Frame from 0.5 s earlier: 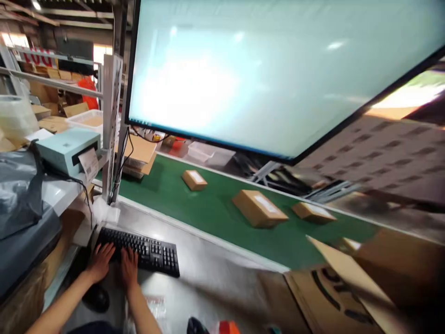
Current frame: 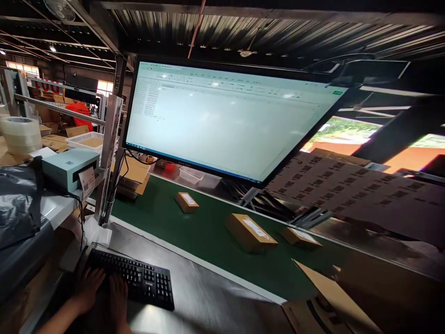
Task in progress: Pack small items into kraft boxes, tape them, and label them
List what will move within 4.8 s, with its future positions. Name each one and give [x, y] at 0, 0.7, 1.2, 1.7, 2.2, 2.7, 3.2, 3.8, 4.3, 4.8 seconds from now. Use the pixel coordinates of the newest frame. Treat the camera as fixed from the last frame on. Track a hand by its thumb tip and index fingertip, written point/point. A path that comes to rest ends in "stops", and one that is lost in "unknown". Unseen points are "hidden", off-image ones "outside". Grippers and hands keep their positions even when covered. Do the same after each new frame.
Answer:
left hand: [90, 296]/[106, 277] [79, 291]/[88, 276] [76, 291]/[84, 280] [72, 295]/[83, 279] [75, 293]/[88, 277] [84, 293]/[101, 275] [81, 290]/[92, 274] [72, 300]/[83, 283] [75, 291]/[84, 272] [79, 281]/[84, 272]
right hand: [111, 291]/[104, 277] [125, 285]/[129, 278] [123, 283]/[128, 273] [91, 288]/[90, 276] [93, 280]/[89, 268] [105, 289]/[100, 275] [122, 287]/[122, 279] [126, 280]/[130, 273] [90, 300]/[92, 286] [95, 297]/[97, 281]

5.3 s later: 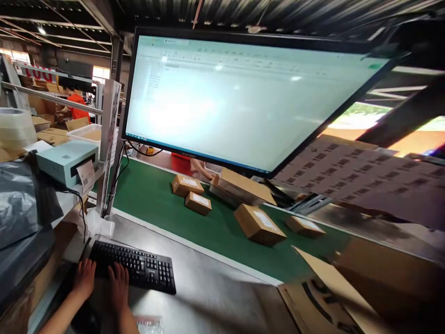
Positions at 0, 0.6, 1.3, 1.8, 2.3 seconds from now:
left hand: [85, 277]/[93, 264] [86, 279]/[95, 263] [91, 278]/[104, 261] [77, 280]/[85, 263] [71, 298]/[82, 277]
right hand: [110, 279]/[107, 269] [107, 273]/[106, 266] [108, 277]/[108, 262] [128, 273]/[128, 269] [135, 267]/[137, 261]

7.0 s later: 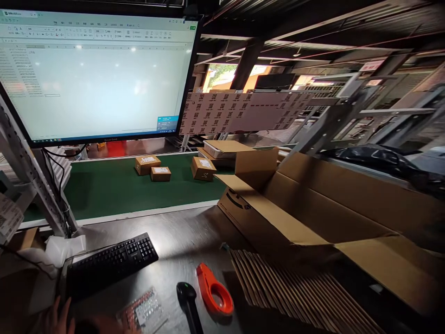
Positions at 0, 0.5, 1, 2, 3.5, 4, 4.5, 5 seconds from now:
left hand: [71, 313]/[70, 299] [69, 320]/[73, 296] [69, 317]/[75, 294] [92, 305]/[98, 281] [69, 324]/[71, 300] [72, 319]/[79, 294] [82, 308]/[92, 282] [86, 310]/[96, 282]

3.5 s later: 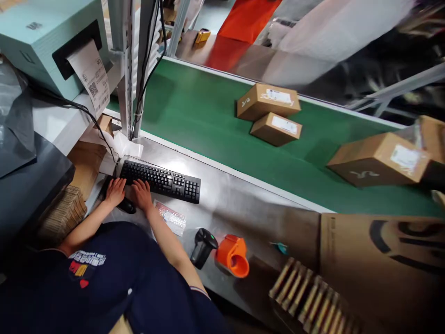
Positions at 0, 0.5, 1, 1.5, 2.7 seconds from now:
left hand: [123, 190]/[126, 179] [124, 187]/[131, 178] [131, 186]/[141, 178] [133, 190]/[144, 180] [126, 190]/[134, 181]
right hand: [133, 190]/[132, 186] [131, 193]/[126, 187] [147, 187]/[144, 181] [150, 187]/[147, 179] [168, 181]/[170, 176]

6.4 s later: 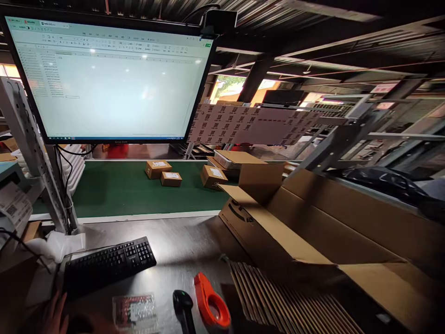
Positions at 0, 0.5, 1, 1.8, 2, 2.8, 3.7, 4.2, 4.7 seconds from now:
left hand: [65, 310]/[67, 295] [64, 312]/[67, 296] [70, 294]/[73, 280] [86, 300]/[91, 279] [85, 295]/[90, 276] [83, 301]/[86, 282] [81, 306]/[83, 287] [79, 309]/[92, 286] [74, 317]/[91, 289]

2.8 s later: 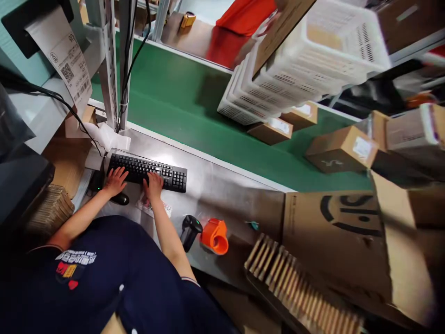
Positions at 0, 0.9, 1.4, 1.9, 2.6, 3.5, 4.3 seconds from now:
right hand: [144, 180]/[146, 174] [136, 179]/[138, 172] [131, 188]/[126, 182] unknown

